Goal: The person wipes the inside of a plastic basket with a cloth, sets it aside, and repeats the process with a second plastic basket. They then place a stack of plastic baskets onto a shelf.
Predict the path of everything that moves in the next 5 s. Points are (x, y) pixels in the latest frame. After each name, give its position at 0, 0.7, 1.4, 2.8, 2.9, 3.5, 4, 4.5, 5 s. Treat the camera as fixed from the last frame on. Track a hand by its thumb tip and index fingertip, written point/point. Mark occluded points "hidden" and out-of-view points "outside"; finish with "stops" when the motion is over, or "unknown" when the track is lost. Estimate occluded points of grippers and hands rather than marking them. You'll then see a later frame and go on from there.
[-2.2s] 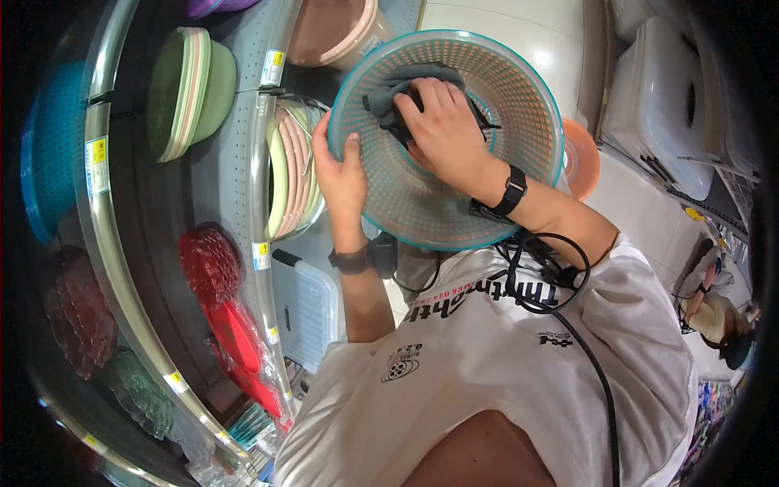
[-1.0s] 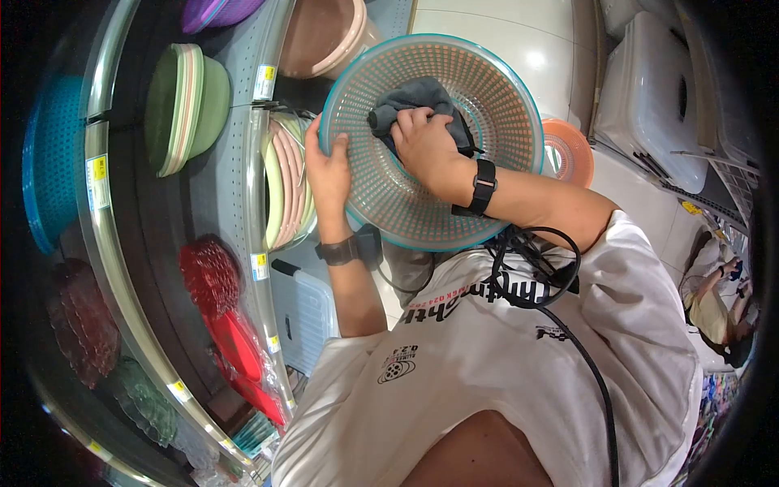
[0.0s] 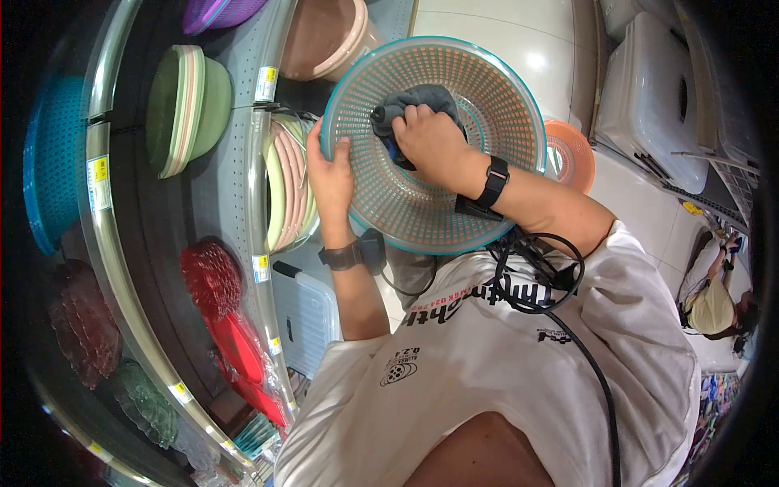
gray and blue cloth: (414, 113) (414, 106) (436, 112) (452, 126) (446, 133) (445, 178) (426, 189) (398, 157) (415, 123)
right hand: (421, 152)/(413, 130) (421, 135)/(424, 110) (435, 140)/(432, 125) (447, 159)/(450, 147) (446, 167)/(449, 153) (437, 185)/(446, 168) (423, 200)/(427, 178) (399, 170)/(394, 147) (410, 135)/(419, 114)

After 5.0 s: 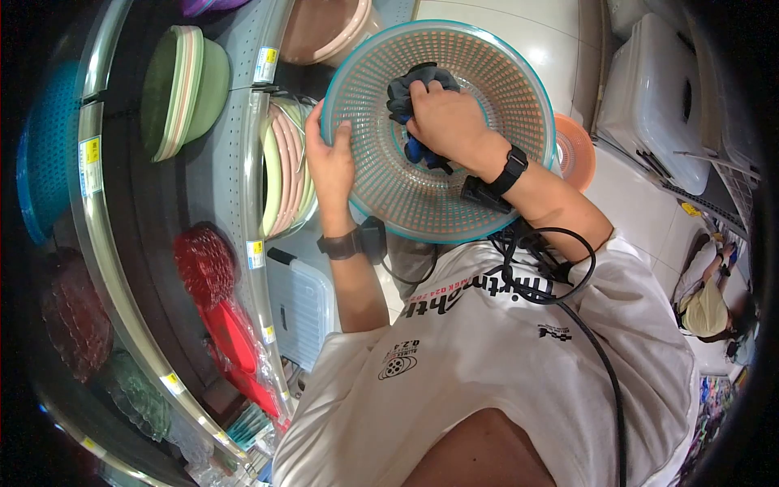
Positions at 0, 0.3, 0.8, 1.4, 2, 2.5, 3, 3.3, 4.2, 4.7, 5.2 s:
gray and blue cloth: (419, 107) (438, 108) (443, 135) (421, 145) (436, 102) (445, 168) (436, 194) (434, 201) (425, 200) (416, 187) (402, 149)
left hand: (347, 123)/(328, 103) (347, 122)/(329, 103) (346, 121)/(328, 102) (347, 122)/(329, 103) (347, 122)/(329, 102) (346, 123)/(328, 103) (346, 125)/(327, 104) (339, 119)/(326, 104) (328, 124)/(323, 109) stops
right hand: (413, 120)/(423, 98) (426, 116)/(442, 104) (432, 138)/(447, 126) (419, 157)/(424, 141) (431, 104)/(446, 89) (440, 163)/(448, 151) (422, 196)/(437, 180) (416, 206)/(429, 187) (415, 207)/(423, 193) (411, 186)/(415, 168) (393, 151)/(390, 129)

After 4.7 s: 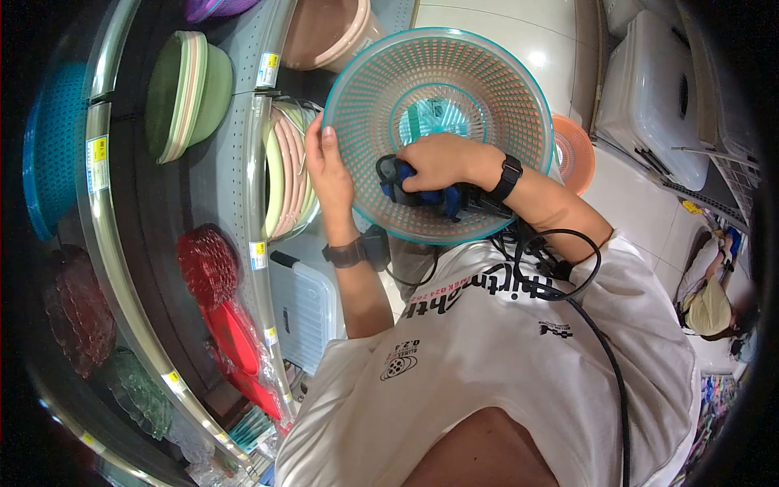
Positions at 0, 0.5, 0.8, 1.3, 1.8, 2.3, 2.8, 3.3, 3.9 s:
translucent teal plastic basket: (437, 134) (436, 135) (433, 136) (425, 138) (426, 131) (429, 128) (431, 128) (456, 104) (649, 103)
gray and blue cloth: (416, 189) (402, 150) (410, 147) (425, 136) (216, 170) (222, 164) stops
left hand: (328, 127)/(325, 113) (326, 127)/(327, 113) (324, 129)/(328, 113) (332, 167)/(357, 142) (328, 154)/(347, 129) (324, 156)/(346, 137) (316, 162)/(345, 137) (346, 153)/(357, 135) (361, 162)/(339, 127)
right hand: (410, 185)/(414, 169) (392, 151)/(388, 130) (391, 147)/(387, 128) (371, 125)/(362, 122) (201, 158)/(216, 156) (515, 103)/(528, 62) (531, 123)/(539, 78) (578, 77)/(565, 61) (605, 101)/(591, 95)

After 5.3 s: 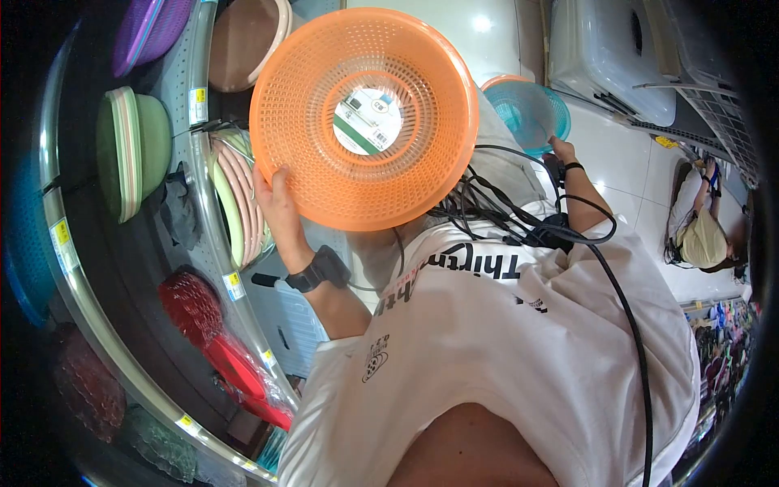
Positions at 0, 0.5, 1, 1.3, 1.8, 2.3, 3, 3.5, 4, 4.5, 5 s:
translucent teal plastic basket: (527, 116) (505, 107) stops
gray and blue cloth: (178, 207) (178, 207) (178, 207) (178, 207) (178, 207) (181, 197) (187, 177) (381, 120) (384, 136) (373, 139) (355, 144)
left hand: (281, 165)/(272, 149) (283, 167)/(273, 150) (282, 168)/(272, 151) (233, 200)/(222, 187) (191, 217)/(168, 228) (196, 211)/(178, 213) (180, 205)/(166, 196) (355, 145)/(347, 115) (265, 141)/(252, 132) (292, 149)/(276, 136) (281, 159)/(275, 138)
right hand: (547, 137)/(550, 144) (537, 131)/(534, 135) (534, 132)/(528, 137) (532, 131)/(526, 137) (532, 131)/(525, 137) (530, 131)/(523, 136) (528, 132)/(523, 137) (520, 118)/(516, 123) (482, 23)/(469, 23) (412, 166)/(409, 149) (392, 176)/(380, 158)

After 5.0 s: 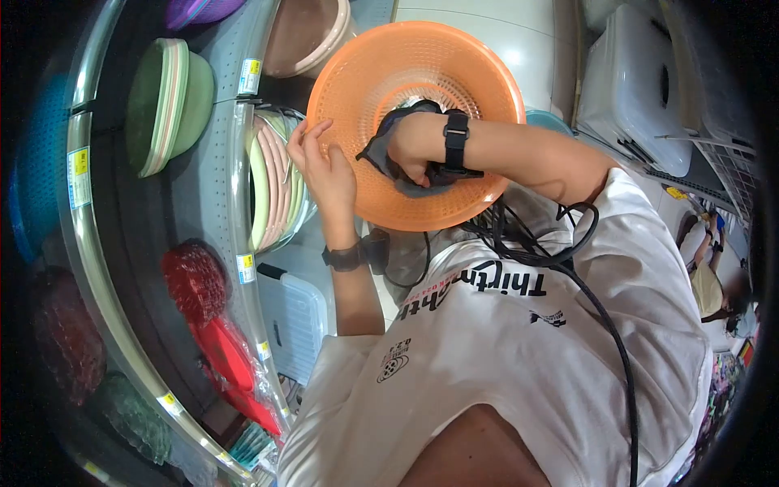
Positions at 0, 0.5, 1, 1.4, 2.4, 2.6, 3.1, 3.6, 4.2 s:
gray and blue cloth: (402, 149) (386, 133) (390, 110) (406, 108) (409, 150) (407, 150) (406, 150) (403, 148) (400, 136)
left hand: (332, 146)/(329, 124) (331, 144)/(312, 112) stops
right hand: (435, 184)/(423, 166) (386, 160)/(370, 127) (381, 119)/(381, 104) (408, 100)/(411, 93) (408, 159)/(411, 135) (406, 161)/(409, 137) (422, 161)/(410, 139) (413, 151)/(402, 138) (400, 154)/(375, 123)

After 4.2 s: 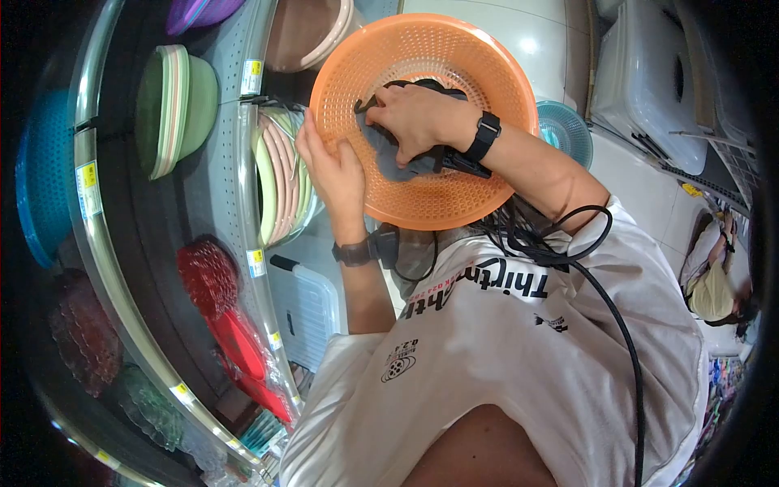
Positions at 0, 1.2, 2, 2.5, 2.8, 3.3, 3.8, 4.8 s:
gray and blue cloth: (404, 131) (411, 133) (412, 123) (409, 117) (416, 107) (441, 101) (444, 136) (403, 149)
right hand: (404, 150)/(378, 120) (408, 146)/(408, 127) (399, 133)/(392, 108) (402, 148)/(386, 109) (399, 130)/(393, 99) (413, 104)/(432, 75) (435, 144)/(438, 127) (399, 161)/(396, 143)

